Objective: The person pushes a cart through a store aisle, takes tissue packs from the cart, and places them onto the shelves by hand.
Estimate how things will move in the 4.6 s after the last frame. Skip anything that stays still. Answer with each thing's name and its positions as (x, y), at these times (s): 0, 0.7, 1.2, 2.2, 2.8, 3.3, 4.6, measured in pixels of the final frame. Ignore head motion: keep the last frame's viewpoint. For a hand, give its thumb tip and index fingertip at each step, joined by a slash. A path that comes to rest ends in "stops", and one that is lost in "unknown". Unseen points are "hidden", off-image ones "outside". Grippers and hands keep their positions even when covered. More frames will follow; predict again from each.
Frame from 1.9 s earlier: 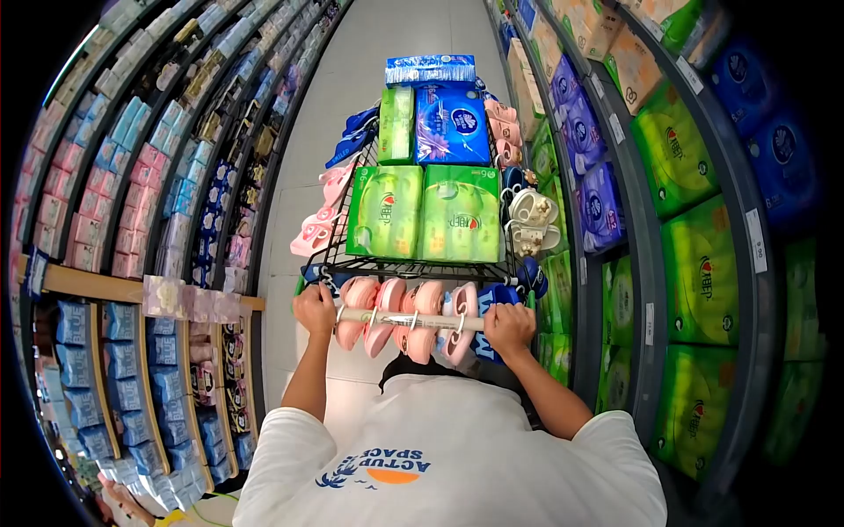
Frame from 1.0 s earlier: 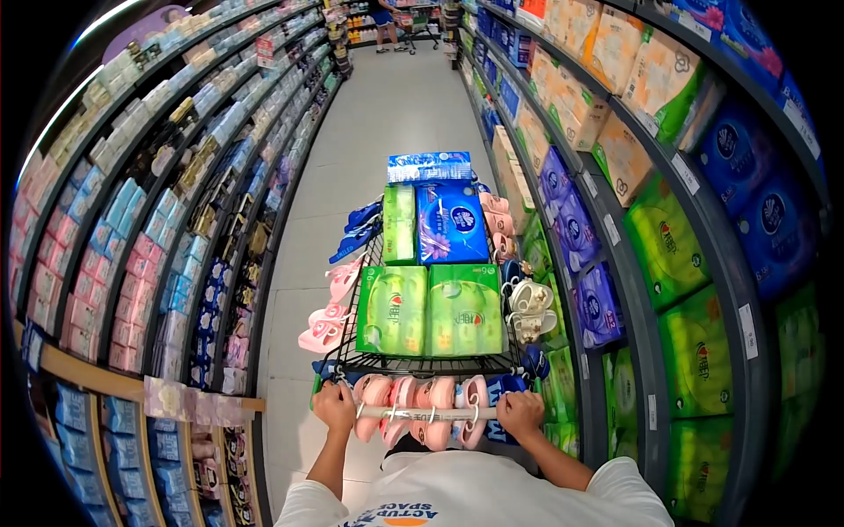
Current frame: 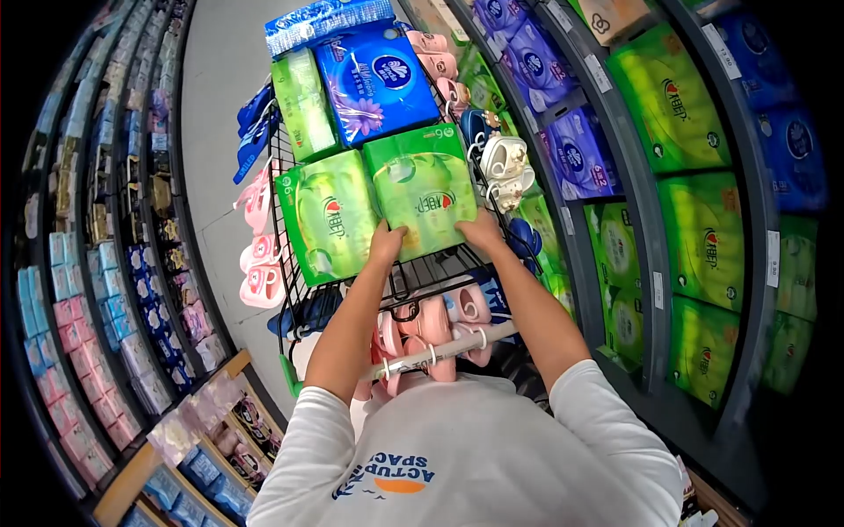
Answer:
green tissue pack: (421, 188) (423, 190) (428, 175) (529, 203) (809, 289) (804, 334) (779, 366)
left hand: (405, 227)/(397, 220) (402, 233)/(385, 213) (410, 249)/(402, 249) (450, 230)/(495, 202) (795, 315)/(803, 252) (799, 328)/(808, 303) unknown
right hand: (457, 224)/(466, 218) (456, 217)/(462, 218) (467, 224)/(472, 227) (679, 348)/(681, 335) unknown

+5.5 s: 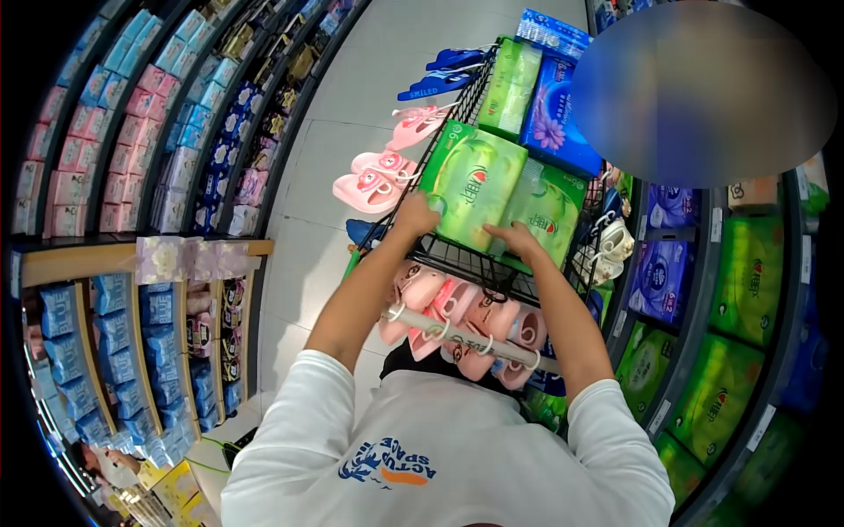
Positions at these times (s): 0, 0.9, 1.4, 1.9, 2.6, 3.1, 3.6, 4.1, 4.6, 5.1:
green tissue pack: (470, 182) (471, 184) (516, 196) (811, 325) hidden hidden (766, 467) stops
left hand: (434, 213)/(423, 196) (440, 208)/(428, 191) (450, 190)/(445, 185) (778, 258)/(778, 229) unknown
right hand: (491, 222)/(506, 223) (479, 215)/(481, 225) (537, 226)/(532, 220) unknown

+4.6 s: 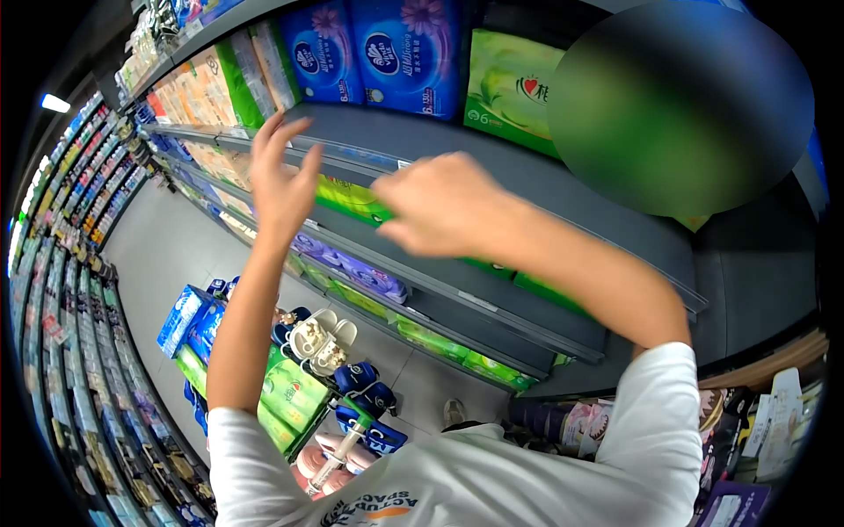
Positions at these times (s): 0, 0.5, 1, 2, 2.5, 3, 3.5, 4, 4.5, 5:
shopping cart with hanging slippers: (281, 393) (281, 393) (276, 409) (253, 404) (258, 411) (274, 448) (282, 476) (299, 501) outside outside
left hand: (316, 147)/(306, 123) (212, 465)/(200, 463) (264, 514)/(273, 521) (222, 503)/(227, 508) (236, 516)/(239, 516) outside outside outside outside outside
right hand: (394, 230)/(402, 204) (335, 399)/(333, 392) (325, 427)/(330, 428) (275, 453)/(290, 453) (286, 469)/(304, 467) (322, 515)/(338, 517) outside outside outside outside

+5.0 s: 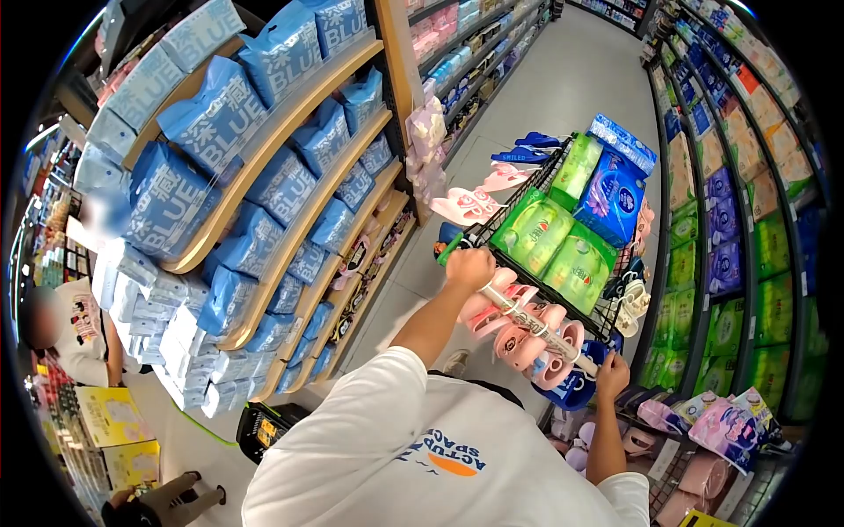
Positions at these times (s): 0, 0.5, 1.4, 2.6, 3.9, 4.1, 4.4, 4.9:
shopping cart with hanging slippers: (557, 248) (552, 289) (509, 371) (441, 411) (431, 450) (436, 441) (457, 423) (502, 385)
left hand: (490, 256)/(483, 263) (468, 303)/(457, 302) (429, 383)/(422, 385) (374, 423)/(370, 421) (355, 439)/(339, 427) (358, 435)/(345, 424) (373, 420)/(361, 411) (409, 393)/(393, 384)
right hand: (613, 351)/(610, 364) (600, 387)/(596, 398) (573, 450)/(569, 455) (512, 488)/(512, 488) outside (485, 521)/(481, 526) (507, 508)/(502, 515) (548, 476)/(543, 484)

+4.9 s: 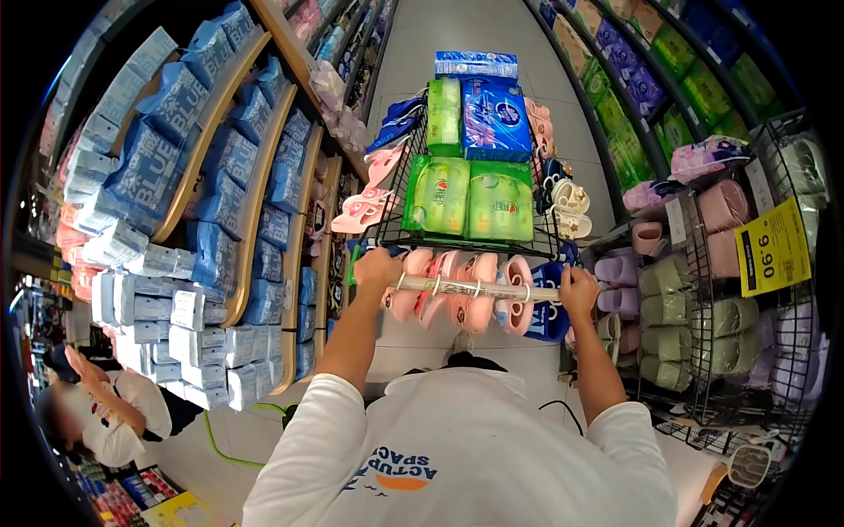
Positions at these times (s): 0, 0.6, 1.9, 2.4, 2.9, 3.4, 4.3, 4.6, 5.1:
shopping cart with hanging slippers: (468, 198) (472, 162) (474, 86) (482, 68) (473, 59) (475, 54) (466, 35) (463, 28) (456, 24)
left hand: (400, 256)/(384, 262) (417, 224)/(402, 231) (407, 131)/(393, 137) (412, 104)/(404, 109) (432, 91)/(421, 98) (442, 86)/(431, 95) (431, 59)/(426, 66) (432, 51)/(425, 56) (432, 42)/(426, 48)
right hand: (567, 266)/(569, 281) (571, 225)/(579, 238) (541, 129)/(544, 138) (539, 104)/(541, 112) (548, 92)/(552, 99) (550, 81)/(554, 89) (530, 53)/(535, 60) (525, 46)/(529, 52) (518, 39)/(523, 45)

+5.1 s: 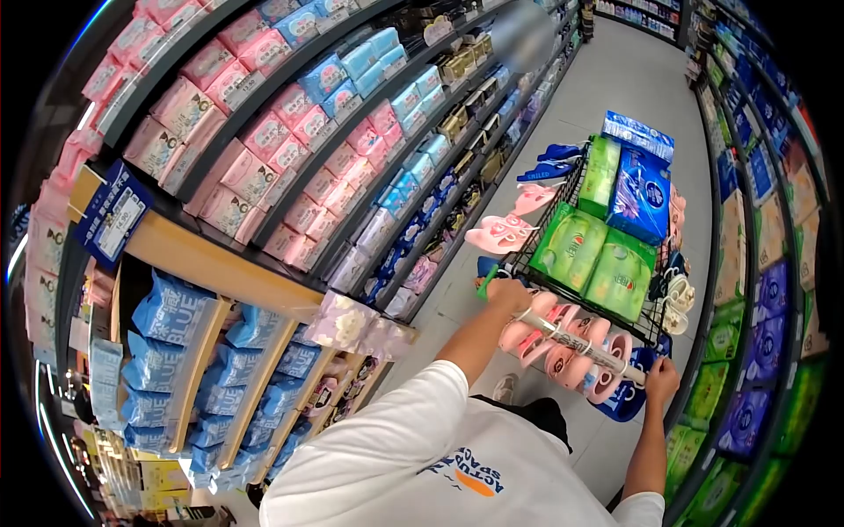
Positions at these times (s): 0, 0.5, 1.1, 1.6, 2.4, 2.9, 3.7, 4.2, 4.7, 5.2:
shopping cart with hanging slippers: (593, 260) (607, 224) (640, 175) (656, 151) (673, 125) (675, 113) (689, 103) (692, 96) (689, 91) (693, 84)
left hand: (526, 295)/(515, 294) (546, 243)/(540, 246) (563, 187)/(555, 189) (582, 150)/(575, 152) (617, 128)/(611, 132) (643, 124)/(638, 128) (659, 114)/(654, 119) (667, 106)/(662, 110) (671, 105)/(665, 108) (670, 95)/(661, 96)
right hand: (662, 356)/(659, 368) (674, 317)/(672, 329) (683, 254)/(681, 263) (694, 208)/(691, 219) (713, 179)/(712, 191) (724, 170)/(725, 180) (732, 150)/(734, 157) (734, 137)/(736, 143) (732, 133)/(733, 137) (730, 119)/(731, 124)

